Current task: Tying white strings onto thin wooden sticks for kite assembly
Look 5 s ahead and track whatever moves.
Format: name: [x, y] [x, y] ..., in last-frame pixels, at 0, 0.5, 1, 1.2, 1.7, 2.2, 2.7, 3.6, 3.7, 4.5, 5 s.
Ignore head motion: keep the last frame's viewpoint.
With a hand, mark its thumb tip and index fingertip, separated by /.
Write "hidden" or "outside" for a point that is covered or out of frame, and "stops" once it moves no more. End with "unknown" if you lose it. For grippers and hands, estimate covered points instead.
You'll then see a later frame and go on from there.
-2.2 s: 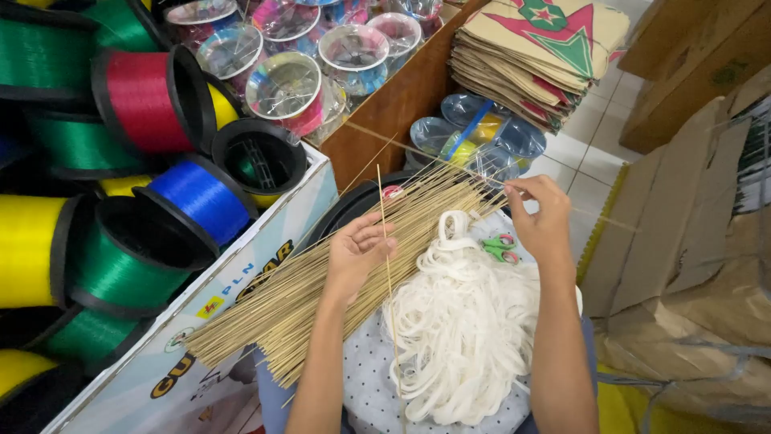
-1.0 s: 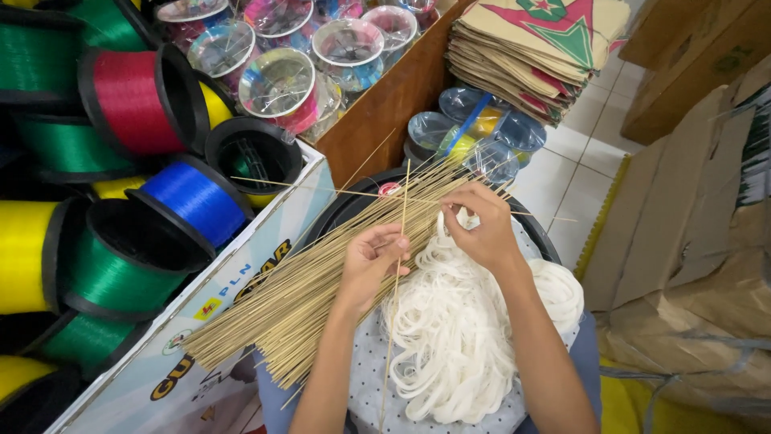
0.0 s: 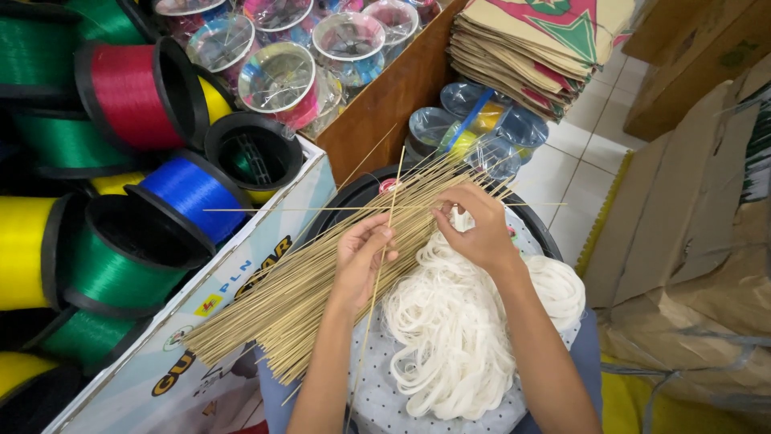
thin bamboo stick: [375, 291] [375, 290] [374, 291] [375, 290] [382, 291] [380, 292] [380, 294] [361, 306] stops
thin bamboo stick: [388, 207] [385, 211] [386, 210] [385, 211] [371, 231] hidden hidden hidden hidden hidden hidden
single white string: hidden hidden hidden hidden hidden hidden [425, 249] [437, 241] [434, 234] [436, 213] [442, 207]
left hand: [393, 232]/[391, 214] [391, 234]/[388, 209] [390, 234]/[387, 209] [392, 234]/[390, 209] [398, 238]/[397, 226] [394, 231]/[392, 224] [394, 239]/[393, 227] [398, 235]/[397, 222] [404, 234]/[404, 221] [408, 222]/[413, 223] [372, 209]/[379, 212]
right hand: [431, 210]/[432, 199] [436, 207]/[434, 205] [437, 206]/[433, 204] [434, 209]/[432, 205] [463, 191]/[458, 190] [449, 196]/[441, 192] [428, 257]/[421, 254] [440, 252]/[439, 252] [439, 245]/[440, 245] [467, 195]/[469, 192] [490, 195]/[498, 191]

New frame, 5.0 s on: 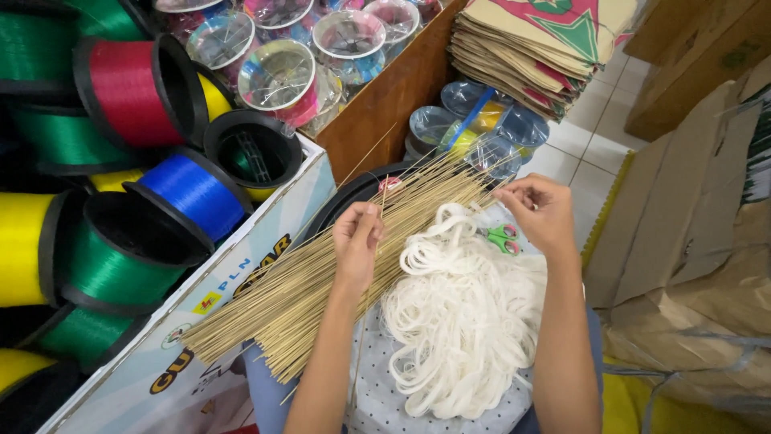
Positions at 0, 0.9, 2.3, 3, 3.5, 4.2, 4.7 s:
single white string: [443, 207] [436, 209] [406, 217] [408, 218] [364, 225] [381, 219] [441, 227]
left hand: [373, 209]/[380, 212] [355, 208]/[362, 213] [365, 207]/[323, 177] [358, 215]/[360, 259] [254, 225]/[285, 260] [311, 204]/[264, 185] [443, 238]/[438, 209]
right hand: [492, 196]/[500, 192] [495, 205]/[492, 205] [454, 217]/[454, 217] [446, 223]/[444, 225] [455, 228]/[452, 228] [452, 224]/[449, 223] [435, 232]/[434, 235]

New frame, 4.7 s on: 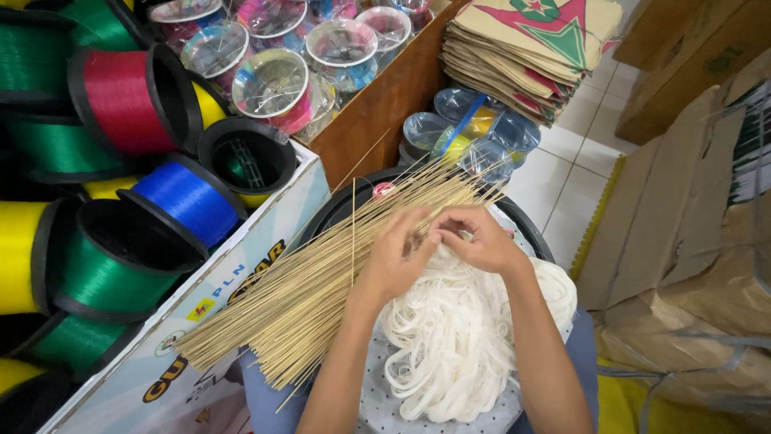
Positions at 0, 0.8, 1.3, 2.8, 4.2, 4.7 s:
single white string: [435, 230] [424, 234] [410, 223] [423, 228] [414, 227] [406, 239]
left hand: [437, 241]/[432, 212] [418, 227]/[404, 254] [405, 222]/[406, 243] [404, 243]/[381, 253] [410, 227]/[380, 253] [394, 234]/[384, 260]
right hand: [429, 235]/[428, 238] [432, 243]/[429, 249] [414, 234]/[399, 220] [437, 220]/[453, 235] [412, 242]/[432, 259] [405, 243]/[428, 258]

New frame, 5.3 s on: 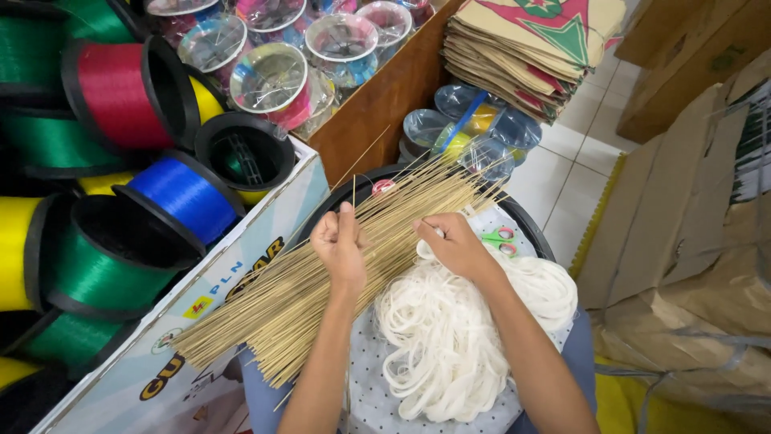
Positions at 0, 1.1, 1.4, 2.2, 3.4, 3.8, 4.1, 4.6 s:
single white string: [383, 217] [407, 232] [378, 220] [368, 215] [349, 224] [348, 214] [342, 220] [306, 272]
left hand: [346, 204]/[334, 244] [400, 236]/[393, 254] [346, 213]/[346, 249] [298, 209]/[302, 234] [247, 224]/[279, 248] [203, 245]/[243, 265] [179, 259]/[222, 276] [235, 253]/[268, 279]
right hand: [416, 225]/[433, 248] [407, 236]/[434, 252] [411, 225]/[431, 249] [423, 221]/[439, 237] [435, 225]/[451, 240] [490, 176]/[482, 202] [502, 174]/[494, 182] [355, 309]/[338, 296]

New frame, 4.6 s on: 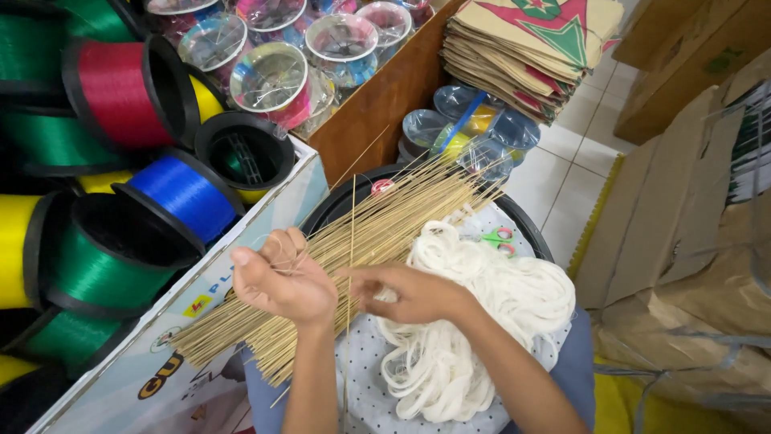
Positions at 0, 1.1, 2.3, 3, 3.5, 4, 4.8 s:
single white string: [307, 271] [401, 191] [392, 214] [404, 166] [397, 184] [407, 195] [415, 225]
left hand: [236, 251]/[269, 278] [308, 197]/[326, 228] [356, 214]/[406, 196] [354, 202]/[373, 194] [359, 203]/[372, 193] [383, 221]/[389, 202] [386, 235]/[395, 218]
right hand: [355, 309]/[338, 296] [507, 176]/[499, 175] [393, 217]/[404, 185] [444, 95]/[452, 92] [423, 179]/[421, 166] [430, 186]/[439, 183] [439, 217]/[442, 216]

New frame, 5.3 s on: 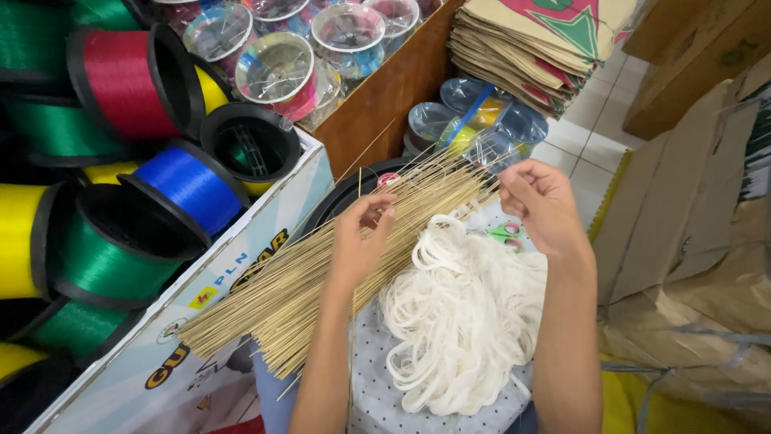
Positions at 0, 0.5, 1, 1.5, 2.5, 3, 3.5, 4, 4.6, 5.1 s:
thin bamboo stick: [354, 301] [354, 301] [354, 301] [354, 301] [354, 301] [354, 301] [354, 301] [354, 301] [354, 301] [382, 273]
single white string: [443, 197] [443, 240] [380, 208] [376, 202] [432, 210] [401, 230] [393, 225] [390, 218] [420, 205] [433, 197]
left hand: [393, 214]/[396, 199] [448, 245]/[442, 259] [277, 203]/[285, 245] [237, 206]/[261, 239] [293, 197]/[299, 229] [398, 225]/[396, 250] [390, 223]/[395, 241] [366, 209]/[380, 222] [351, 235]/[339, 218] [383, 221]/[386, 202]
right hand: [505, 173]/[503, 178] [444, 238]/[436, 243] [477, 216]/[475, 210] [498, 187]/[497, 187] [572, 166]/[575, 168] [411, 235]/[397, 208] [389, 235]/[390, 204] [406, 219]/[404, 216] [420, 203]/[417, 197] [436, 193]/[434, 188]

